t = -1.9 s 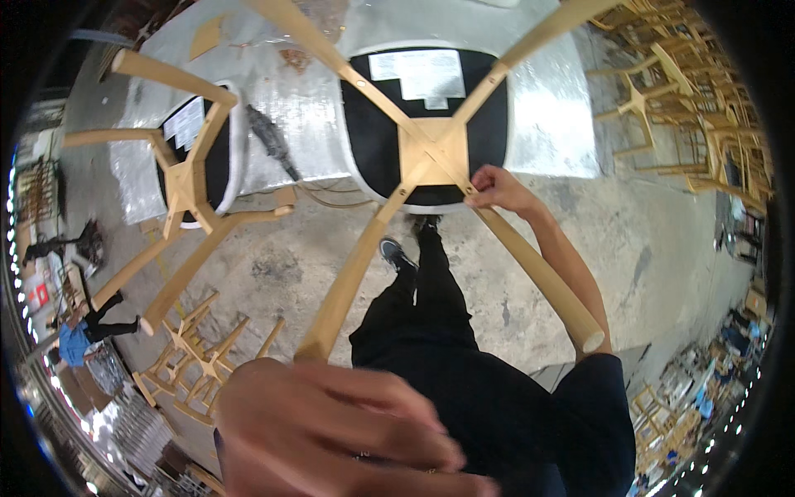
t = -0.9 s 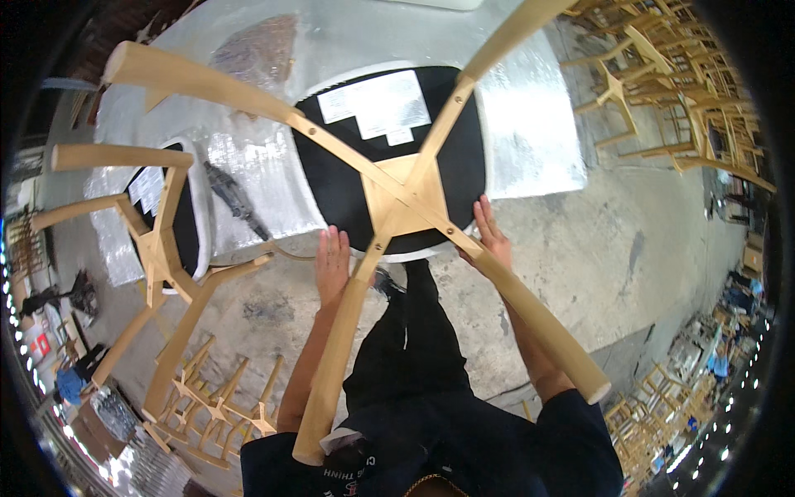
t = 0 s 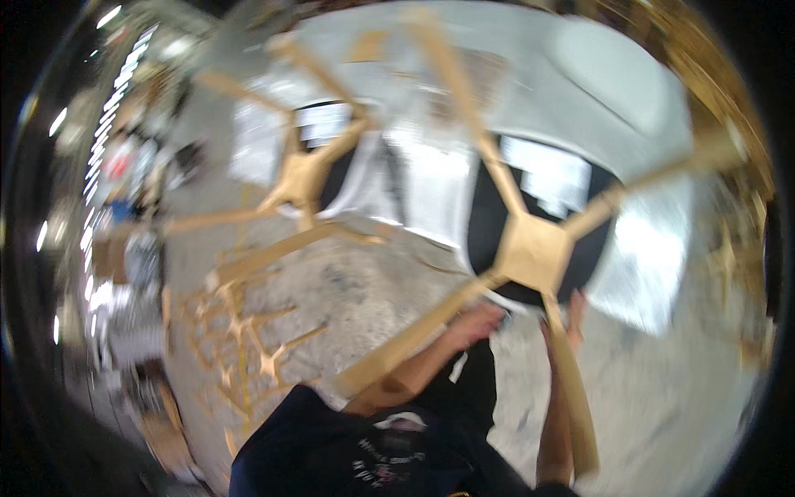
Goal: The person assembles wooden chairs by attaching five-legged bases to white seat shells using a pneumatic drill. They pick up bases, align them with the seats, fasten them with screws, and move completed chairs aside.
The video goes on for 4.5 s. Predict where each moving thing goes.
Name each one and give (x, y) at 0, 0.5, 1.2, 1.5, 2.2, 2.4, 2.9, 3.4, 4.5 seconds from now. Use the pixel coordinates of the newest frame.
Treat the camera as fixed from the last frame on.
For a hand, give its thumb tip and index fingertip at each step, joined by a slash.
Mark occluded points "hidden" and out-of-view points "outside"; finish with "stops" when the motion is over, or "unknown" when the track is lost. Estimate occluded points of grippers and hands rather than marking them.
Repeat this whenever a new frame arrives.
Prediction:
dark grey pneumatic drill: (393, 174) (393, 174) (393, 174) (393, 174) (393, 174) (393, 174) (380, 189) (353, 303) (569, 363)
left hand: (500, 309)/(508, 302) (523, 293)/(526, 288) (481, 302)/(467, 283) (462, 294)/(462, 241) (468, 303)/(469, 247) (456, 290)/(461, 246) (392, 214)/(393, 230) (366, 320)/(352, 333) (434, 367)/(428, 360)
right hand: (548, 319)/(579, 289) (563, 340)/(558, 332) (542, 332)/(574, 307) (538, 320)/(576, 288) (545, 319)/(574, 287) (545, 317)/(581, 300) (423, 331)/(424, 321) (448, 350)/(446, 348) (557, 327)/(583, 331)

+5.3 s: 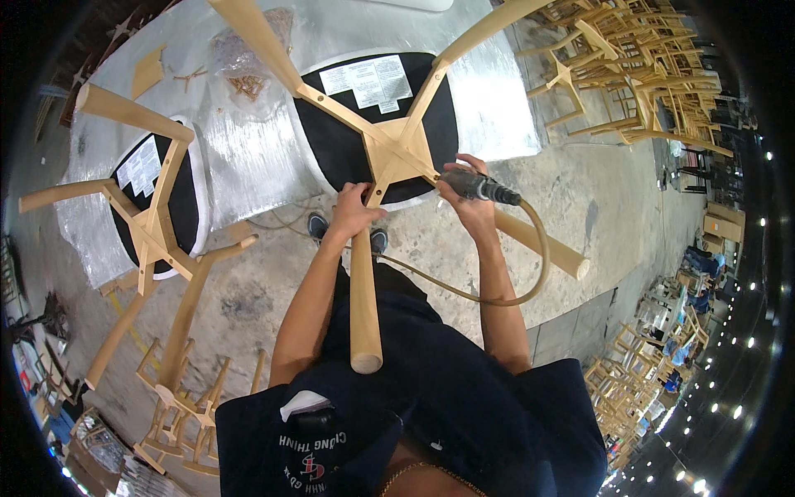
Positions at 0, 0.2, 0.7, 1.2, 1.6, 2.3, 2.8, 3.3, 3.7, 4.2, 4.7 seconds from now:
dark grey pneumatic drill: (473, 185) (483, 180) (480, 187) (474, 188) (472, 187) (514, 75) (497, 71) (476, 47) (473, 48) (466, 51) (482, 53)
left hand: (387, 213)/(371, 183) (392, 211)/(375, 178) (495, 213)/(488, 174) (392, 177)/(375, 158) (386, 211)/(373, 182) (384, 208)/(373, 181) (383, 209)/(371, 184) (384, 208)/(372, 182) (385, 209)/(373, 181) (248, 99)/(277, 99) (262, 95)/(297, 92)
right hand: (440, 183)/(459, 156) (443, 180)/(464, 153) (459, 183)/(462, 160) (437, 184)/(453, 156) (441, 186)/(451, 161) (485, 61)/(501, 54) (468, 60)/(482, 52) (444, 55)/(451, 38) (443, 55)/(449, 40) (438, 64)/(440, 41) (454, 74)/(466, 54)

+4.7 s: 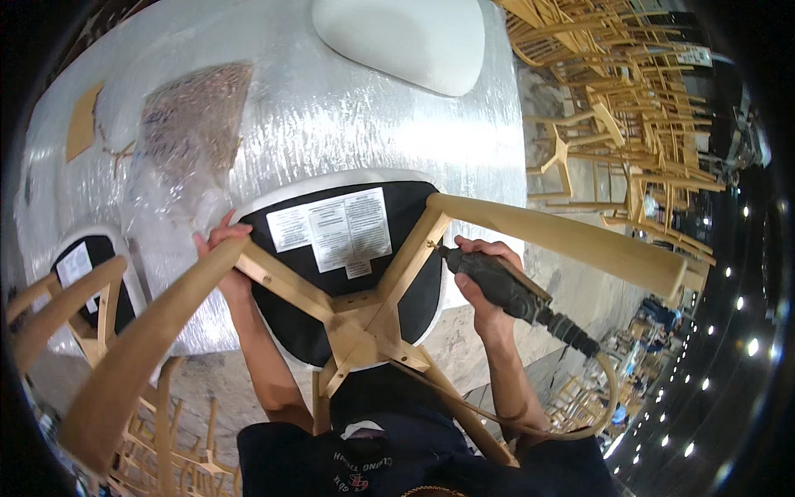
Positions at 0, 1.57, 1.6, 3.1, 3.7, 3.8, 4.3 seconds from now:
dark grey pneumatic drill: (507, 290) (493, 269) (493, 268) (277, 338) (277, 283) (290, 321) (395, 393)
left hand: (195, 235)/(240, 234) (270, 284)/(255, 277) (288, 284)/(265, 277) (308, 266)/(261, 264) (318, 268)/(267, 259) (316, 291)/(276, 271) (349, 378)/(333, 351)
right hand: (455, 276)/(480, 247) (443, 256)/(459, 237) (442, 256)/(458, 236) (251, 336)/(232, 311) (256, 314)/(241, 285) (263, 340)/(231, 299) (369, 404)/(356, 386)

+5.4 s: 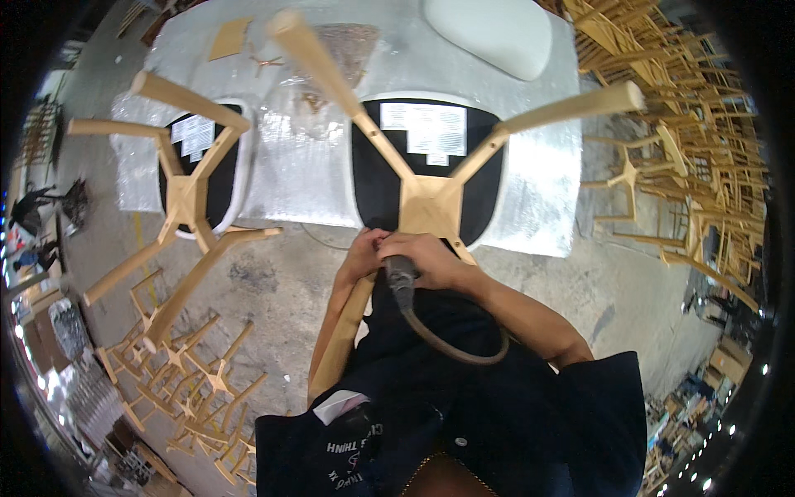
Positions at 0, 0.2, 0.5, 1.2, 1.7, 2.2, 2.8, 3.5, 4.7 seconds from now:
dark grey pneumatic drill: (400, 273) (397, 255) (412, 278) (523, 243) (525, 241) (297, 323) (267, 193) (261, 174) (261, 174)
handful of brass screws: hidden hidden hidden hidden hidden hidden hidden (328, 96) (178, 222)
left hand: (398, 257)/(395, 235) (391, 256)/(390, 234) (386, 236)/(387, 221) (392, 338)/(391, 337) (376, 362)/(376, 357) (323, 355)/(322, 351) (211, 332)/(213, 331) (203, 310)/(206, 311) (172, 203)/(182, 195)
right hand: (401, 280)/(383, 258) (395, 262)/(374, 237) (406, 283)/(374, 262) (493, 247)/(503, 222) (477, 273)/(481, 232) (252, 320)/(195, 296) (264, 184)/(245, 182) (306, 102)/(323, 88) (171, 214)/(170, 209)

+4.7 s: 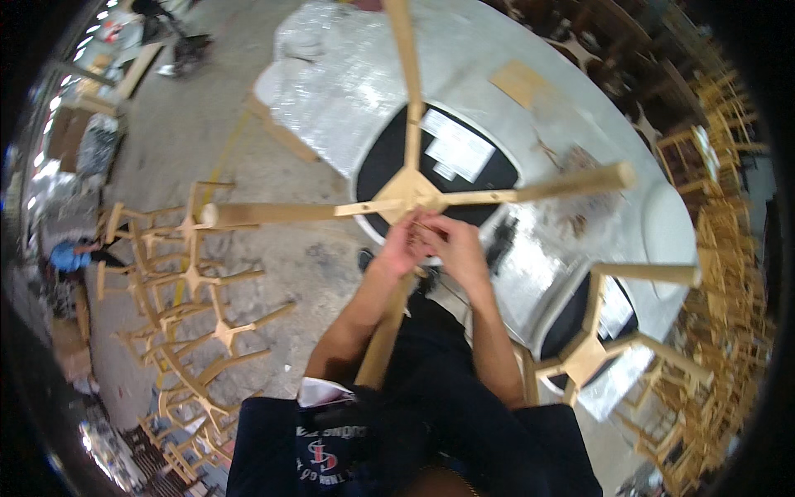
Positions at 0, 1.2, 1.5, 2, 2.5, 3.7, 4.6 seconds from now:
handful of brass screws: (421, 234) (448, 252) (426, 244) hidden hidden hidden hidden
left hand: (419, 203)/(439, 209) (367, 196)/(359, 202) (373, 198)/(364, 197) (376, 204)/(378, 202) (364, 217)/(368, 208) (421, 127)/(422, 113) (363, 229)/(368, 186)
right hand: (432, 227)/(431, 218) (456, 247)/(461, 232) (429, 242)/(437, 234) (406, 250)/(408, 246) (420, 293)/(433, 286) (406, 311)/(435, 300) (422, 277)/(452, 254)

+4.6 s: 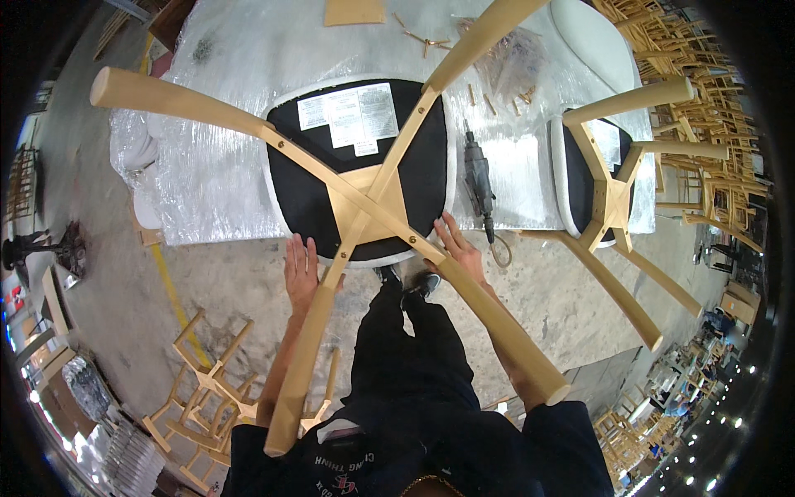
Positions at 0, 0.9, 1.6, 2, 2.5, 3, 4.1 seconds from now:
left hand: (343, 270)/(310, 233) (329, 266)/(304, 224) (341, 269)/(313, 228) (343, 272)/(316, 228) (341, 271)/(314, 230) (346, 275)/(312, 231) (342, 281)/(319, 267)
right hand: (430, 260)/(439, 218) (428, 248)/(437, 210) (428, 250)/(439, 205) (437, 247)/(440, 205) (426, 230)/(431, 215) (414, 236)/(415, 220) (434, 250)/(434, 212)

